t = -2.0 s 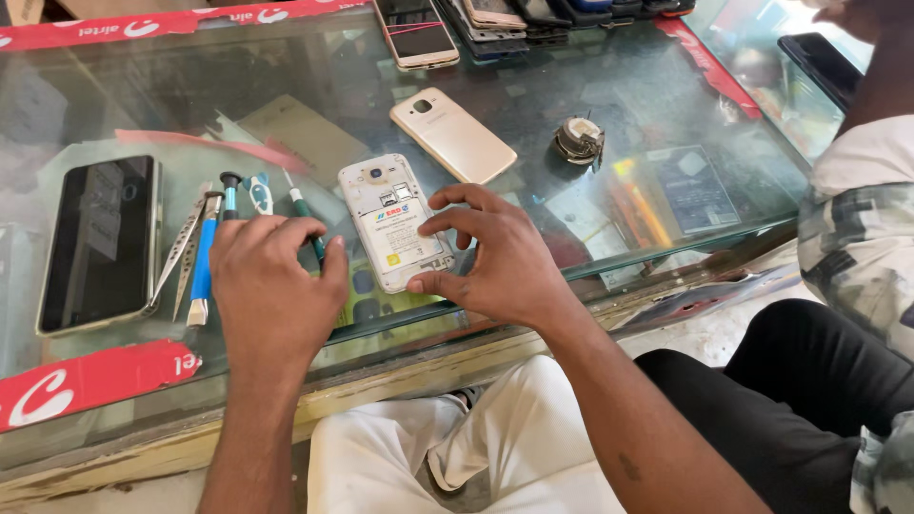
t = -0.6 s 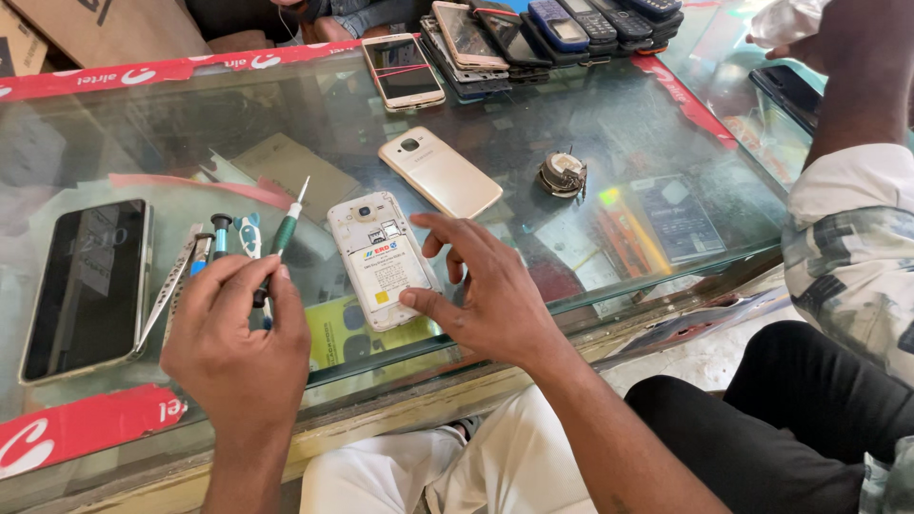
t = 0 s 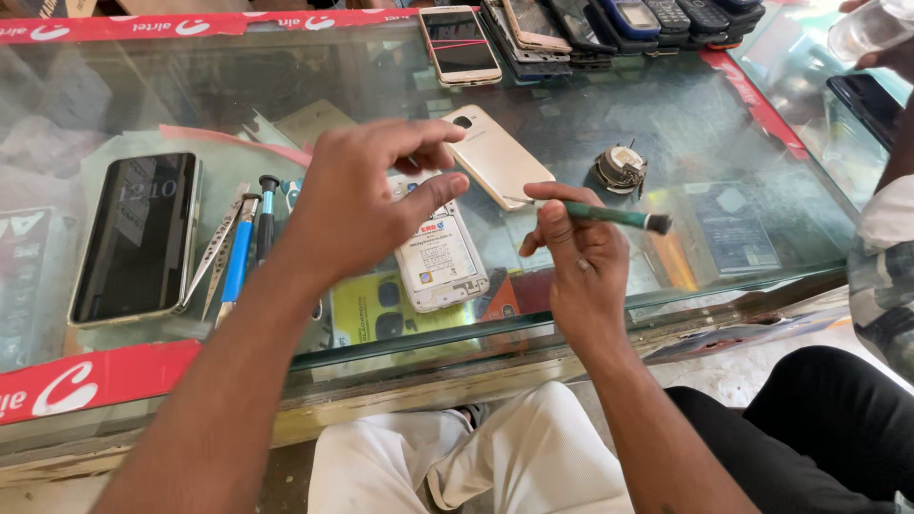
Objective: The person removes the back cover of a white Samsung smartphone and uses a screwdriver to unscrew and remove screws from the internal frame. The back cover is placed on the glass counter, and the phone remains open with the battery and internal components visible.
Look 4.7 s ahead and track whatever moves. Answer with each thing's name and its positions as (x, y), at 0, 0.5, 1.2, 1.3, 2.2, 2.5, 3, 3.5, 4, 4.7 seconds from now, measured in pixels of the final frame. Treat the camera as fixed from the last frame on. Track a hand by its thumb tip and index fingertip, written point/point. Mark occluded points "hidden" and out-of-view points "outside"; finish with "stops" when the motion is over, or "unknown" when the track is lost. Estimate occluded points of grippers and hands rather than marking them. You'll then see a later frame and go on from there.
green precision screwdriver: (597, 214) (664, 203) (623, 176) (630, 179) (661, 195) (582, 237) (537, 204) (522, 211) (522, 220) (526, 222)
round metal speaker magnet: (618, 170) (618, 170) (580, 190) (581, 190) (544, 180) stops
left hand: (467, 195)/(460, 134) (428, 229)/(439, 178) (449, 233)/(458, 176) (471, 221)/(487, 168) (444, 180)/(433, 156) (438, 220)/(440, 174) (437, 218)/(438, 175) (441, 221)/(438, 174) (442, 234)/(439, 176) (442, 241)/(437, 176)
right hand: (547, 204)/(527, 193) (607, 161)/(638, 157) (565, 217)/(601, 163) (565, 224)/(606, 167) (633, 171)/(597, 160) (536, 254)/(533, 237) (510, 239)/(569, 143) (494, 245)/(546, 156) (494, 254)/(545, 168) (531, 226)/(549, 167)

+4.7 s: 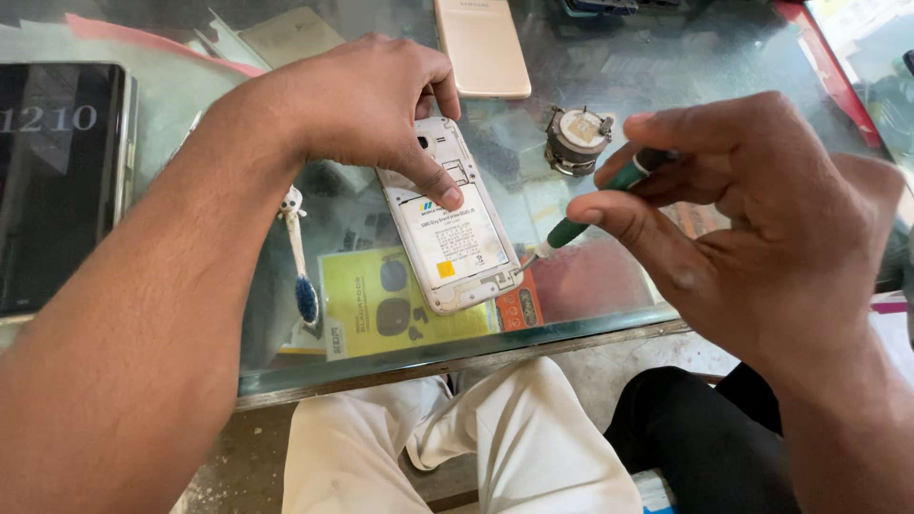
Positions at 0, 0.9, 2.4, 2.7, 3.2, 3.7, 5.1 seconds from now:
green precision screwdriver: (588, 211) (583, 225) (608, 189) (604, 195) (601, 189) (597, 190) (591, 211)
left hand: (438, 215)/(433, 122) (442, 216)/(437, 120) (446, 205)/(443, 120) (450, 202)/(449, 117) (450, 201)/(451, 116) (451, 208)/(450, 121) (446, 197)/(452, 137)
right hand: (590, 216)/(652, 127) (547, 262)/(630, 176) (567, 247)/(713, 136) (546, 240)/(694, 153) (549, 234)/(691, 119) (556, 243)/(676, 127) (564, 270)/(666, 136)

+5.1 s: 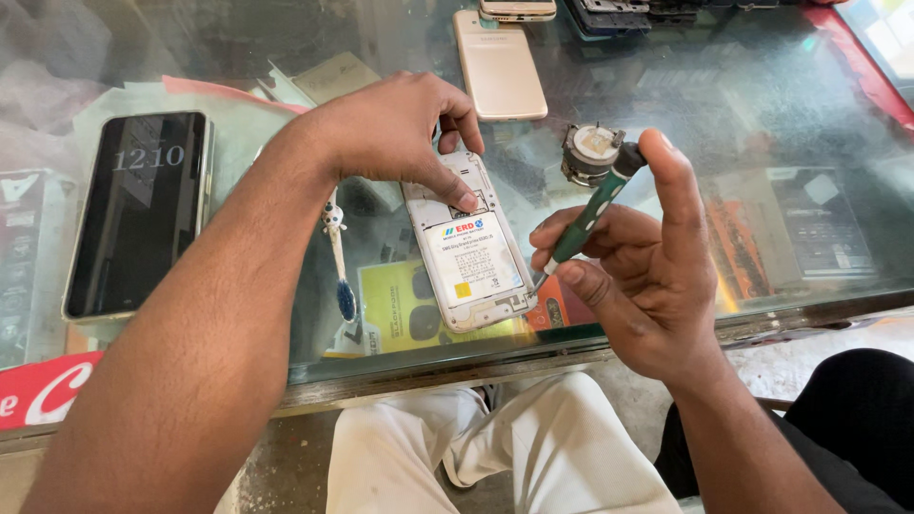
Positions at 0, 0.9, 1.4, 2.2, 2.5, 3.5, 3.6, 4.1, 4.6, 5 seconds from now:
right hand: (566, 276)/(657, 144) (556, 283)/(662, 150) (580, 262)/(689, 142) (565, 290)/(673, 147) (575, 283)/(671, 150) (564, 282)/(673, 147) (557, 279)/(672, 138) (570, 271)/(676, 141) (572, 268)/(677, 132) (574, 262)/(681, 127)

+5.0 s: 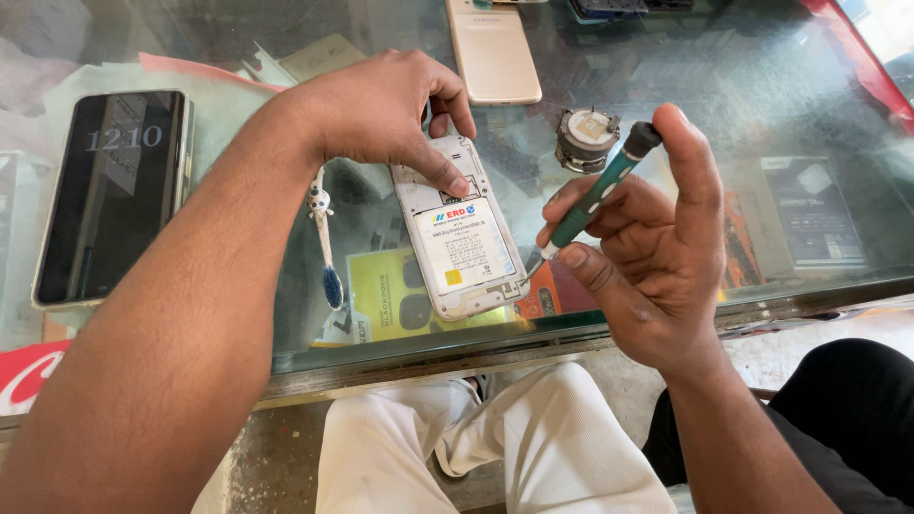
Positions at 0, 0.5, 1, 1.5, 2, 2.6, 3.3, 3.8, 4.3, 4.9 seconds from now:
right hand: (563, 249)/(669, 112) (569, 259)/(668, 128) (565, 269)/(673, 135) (572, 243)/(675, 116) (550, 263)/(668, 138) (560, 260)/(673, 137) (573, 251)/(684, 135) (572, 251)/(682, 130) (573, 249)/(686, 148) (560, 269)/(684, 145)

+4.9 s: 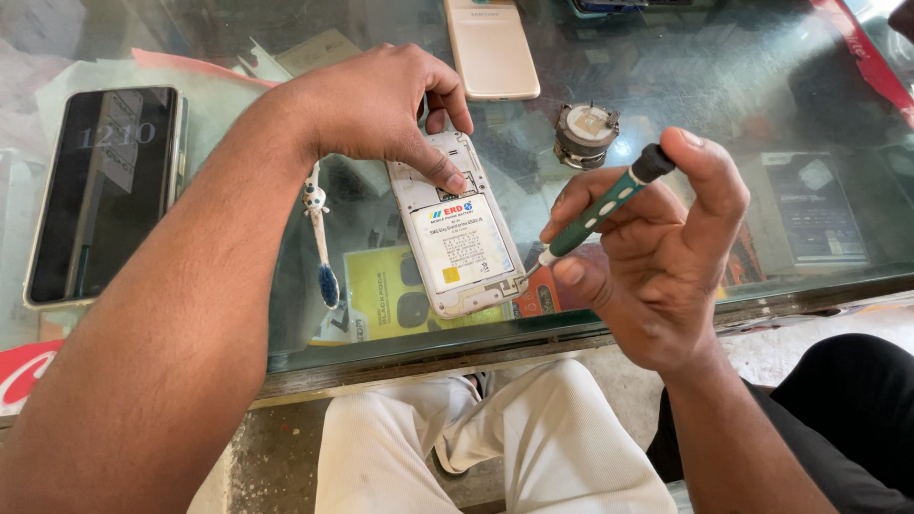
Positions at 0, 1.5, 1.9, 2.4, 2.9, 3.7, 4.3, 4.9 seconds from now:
green precision screwdriver: (600, 210) (623, 186) (667, 171) (680, 176) (691, 176) (645, 178) (632, 190) (607, 204)
left hand: (449, 195)/(456, 136) (448, 190)/(455, 133) (470, 212)/(488, 196) (526, 272)/(529, 268) (546, 289)/(537, 291) (513, 311)/(513, 276) (515, 307)/(524, 278) (516, 311)/(525, 279)
right hand: (556, 268)/(673, 147) (573, 225)/(638, 177) (596, 201)/(729, 160) (603, 190)/(739, 152) (617, 178)/(748, 152) (589, 220)/(775, 100) (570, 230)/(718, 124) (548, 258)/(709, 119)

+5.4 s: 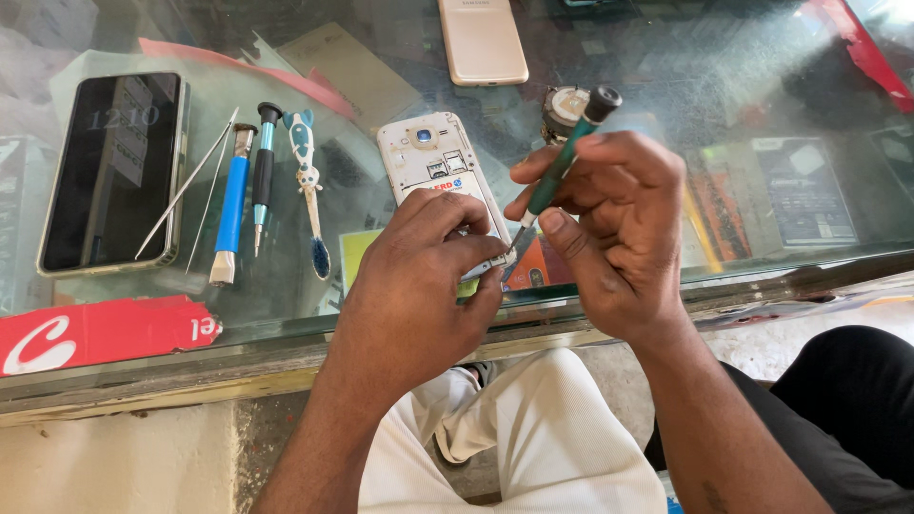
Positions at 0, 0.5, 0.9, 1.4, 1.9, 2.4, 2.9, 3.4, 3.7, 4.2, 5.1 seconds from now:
green precision screwdriver: (557, 171) (581, 165) (571, 171) (569, 171) (570, 171) (571, 168) (571, 168) (567, 171) (585, 161) (593, 153) (739, 129)
left hand: (496, 279)/(503, 256) (495, 279)/(502, 256) (492, 282)/(500, 256) (494, 278)/(500, 251) (493, 277)/(498, 250) (493, 276)/(499, 246) (492, 275)/(497, 245) (492, 278)/(497, 249) (492, 276)/(494, 248) (500, 257)/(495, 248) (503, 224)/(488, 214)
right hand: (543, 216)/(594, 147) (547, 212)/(598, 149) (533, 220)/(583, 159) (534, 217)/(583, 153) (531, 213)/(584, 153) (530, 211)/(585, 152) (530, 211)/(582, 155) (531, 212)/(585, 158) (540, 198)/(605, 148) (545, 189)/(613, 141) (684, 129)/(799, 98)

